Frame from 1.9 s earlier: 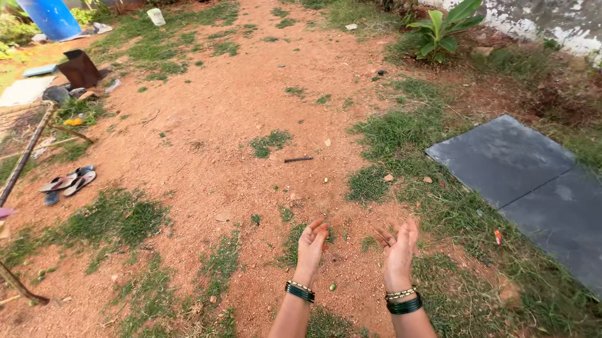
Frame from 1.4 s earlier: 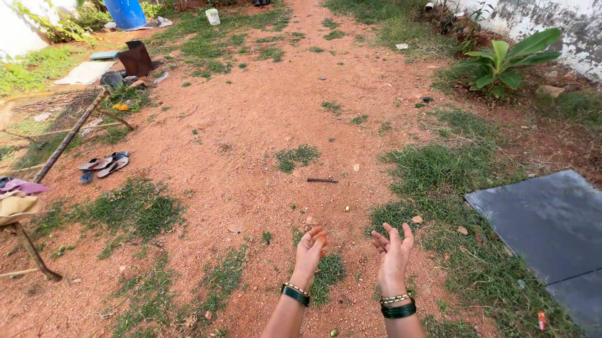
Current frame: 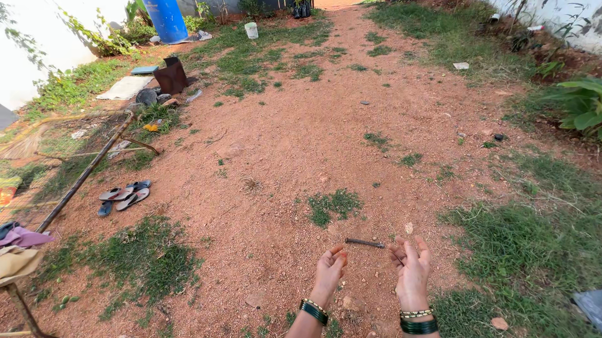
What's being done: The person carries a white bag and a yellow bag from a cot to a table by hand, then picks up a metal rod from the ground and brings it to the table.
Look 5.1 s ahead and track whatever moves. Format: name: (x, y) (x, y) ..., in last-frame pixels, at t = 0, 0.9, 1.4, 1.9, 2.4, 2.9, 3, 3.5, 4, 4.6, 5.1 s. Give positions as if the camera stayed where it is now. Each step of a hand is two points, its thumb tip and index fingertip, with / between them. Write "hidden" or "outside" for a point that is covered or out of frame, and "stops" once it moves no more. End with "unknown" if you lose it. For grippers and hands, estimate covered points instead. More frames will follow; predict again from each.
rusty metal rod: (365, 243) (365, 243) (365, 243) (365, 243) (365, 243) (365, 243) (365, 243) (365, 243) (365, 243) (371, 255) (371, 236)
left hand: (343, 256)/(342, 246) (379, 188)/(375, 183) (363, 173)/(360, 170) (343, 178)/(341, 176) (355, 185)/(353, 184) (360, 191)/(358, 188) (357, 197)/(356, 193) (352, 215)/(348, 213) (347, 234)/(341, 232) (351, 247)/(343, 246) (357, 227)/(355, 223)
right hand: (408, 242)/(417, 234) (418, 172)/(418, 168) (402, 158)/(399, 155) (378, 163)/(376, 162) (385, 174)/(388, 173) (383, 189)/(387, 185) (381, 195)/(385, 191) (374, 213)/(379, 208) (363, 238)/(371, 228) (371, 260)/(370, 256) (370, 242)/(369, 240)

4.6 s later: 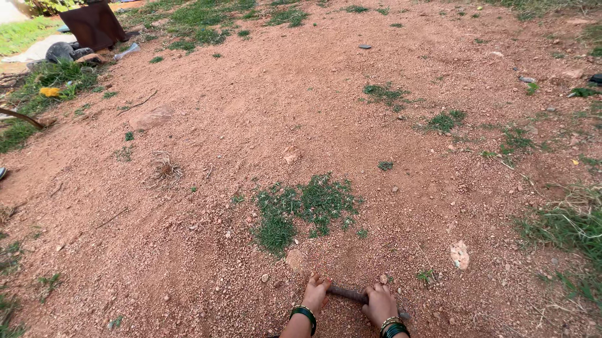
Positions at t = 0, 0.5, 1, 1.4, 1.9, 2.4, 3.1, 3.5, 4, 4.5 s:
rusty metal rod: (365, 300) (364, 269) (358, 268) (359, 247) (360, 243) (349, 224) (376, 118) (404, 16) outside hidden
left hand: (329, 279)/(317, 275) (336, 248)/(334, 239) (349, 231)/(355, 219) (352, 227)/(347, 203) (355, 224)/(372, 219) (343, 207)/(357, 199) (364, 129)/(381, 119) (393, 45)/(408, 37) outside unknown
right hand: (365, 308)/(365, 297) (363, 278)/(361, 270) (363, 249)/(351, 268) (358, 255)/(351, 264) (371, 241)/(358, 261) (363, 227)/(347, 242) (373, 175)/(390, 163) (391, 125)/(422, 87) outside/(586, 46) unknown

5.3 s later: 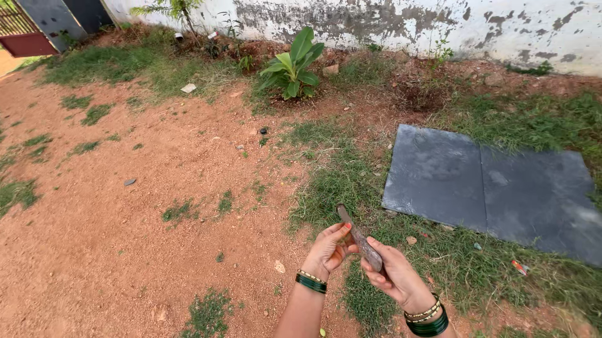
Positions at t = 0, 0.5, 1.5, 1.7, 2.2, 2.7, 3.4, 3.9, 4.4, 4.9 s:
rusty metal rod: (359, 239) (387, 265) outside outside outside outside hidden hidden hidden hidden
left hand: (347, 224)/(350, 222) (371, 253)/(365, 247) outside/(487, 330) outside outside outside unknown
right hand: (373, 241)/(354, 251) (392, 281)/(394, 265) outside outside outside outside unknown

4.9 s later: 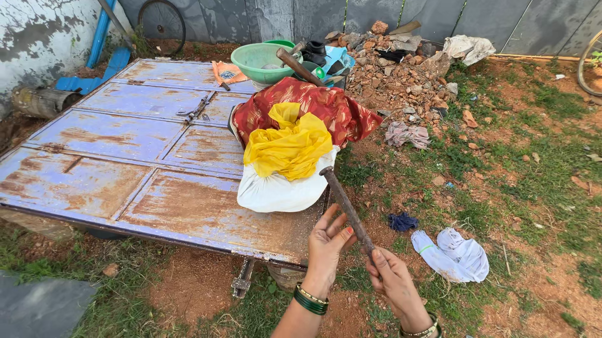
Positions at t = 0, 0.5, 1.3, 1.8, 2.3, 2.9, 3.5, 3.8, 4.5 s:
rusty metal rod: (352, 217) (328, 145) (315, 116) (328, 82) (345, 62) (375, 41) (372, 21) (360, 19) (316, 25)
left hand: (349, 228)/(337, 205) (335, 170)/(329, 158) (321, 149)/(308, 141) (327, 117)/(315, 112) (338, 100)/(326, 95) (365, 80)/(357, 75) (365, 60)/(355, 57) (353, 59)/(342, 57) (309, 62)/(295, 64)
right hand: (378, 251)/(363, 252) (350, 187)/(342, 196) (326, 152)/(328, 163) (332, 119)/(334, 125) (344, 102)/(344, 106) (373, 83)/(372, 89) (371, 62)/(371, 67) (359, 58)/(359, 61) (317, 54)/(317, 51)

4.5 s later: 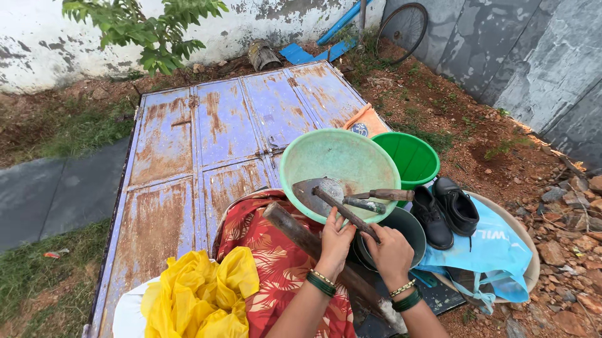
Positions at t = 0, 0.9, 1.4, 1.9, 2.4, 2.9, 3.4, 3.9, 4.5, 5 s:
rusty metal rod: (346, 213) (345, 191) (341, 184) (341, 184) (341, 184) (341, 184) (341, 184) (341, 184) hidden hidden
left hand: (353, 227)/(338, 207) (355, 214)/(337, 198) (350, 212)/(334, 196) (346, 217)/(335, 198) (346, 218)/(340, 198) (335, 221)/(326, 199) (302, 235)/(284, 210) (261, 251)/(232, 235) (186, 279)/(149, 271) outside
right hand: (364, 234)/(371, 226) (354, 204)/(356, 200) (354, 205)/(359, 194) (348, 211)/(349, 198) (347, 212)/(351, 199) (335, 213)/(336, 200) (303, 226)/(306, 206) (265, 235)/(268, 212) (194, 260)/(195, 238) (91, 313)/(89, 292)

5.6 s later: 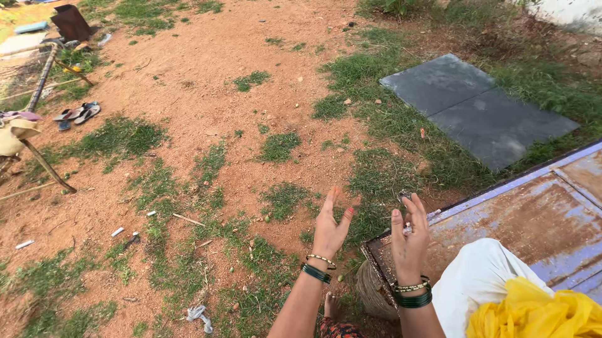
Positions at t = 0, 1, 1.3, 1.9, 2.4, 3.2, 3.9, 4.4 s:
left hand: (353, 208)/(332, 183) (267, 144)/(246, 135) (224, 143)/(202, 138) (159, 130)/(138, 133) (131, 109)/(111, 116) (60, 136)/(37, 147) outside outside
right hand: (396, 211)/(404, 199) (301, 124)/(307, 112) (260, 111)/(265, 102) (184, 106)/(190, 99) (152, 88)/(155, 81) (75, 104)/(76, 96) outside outside

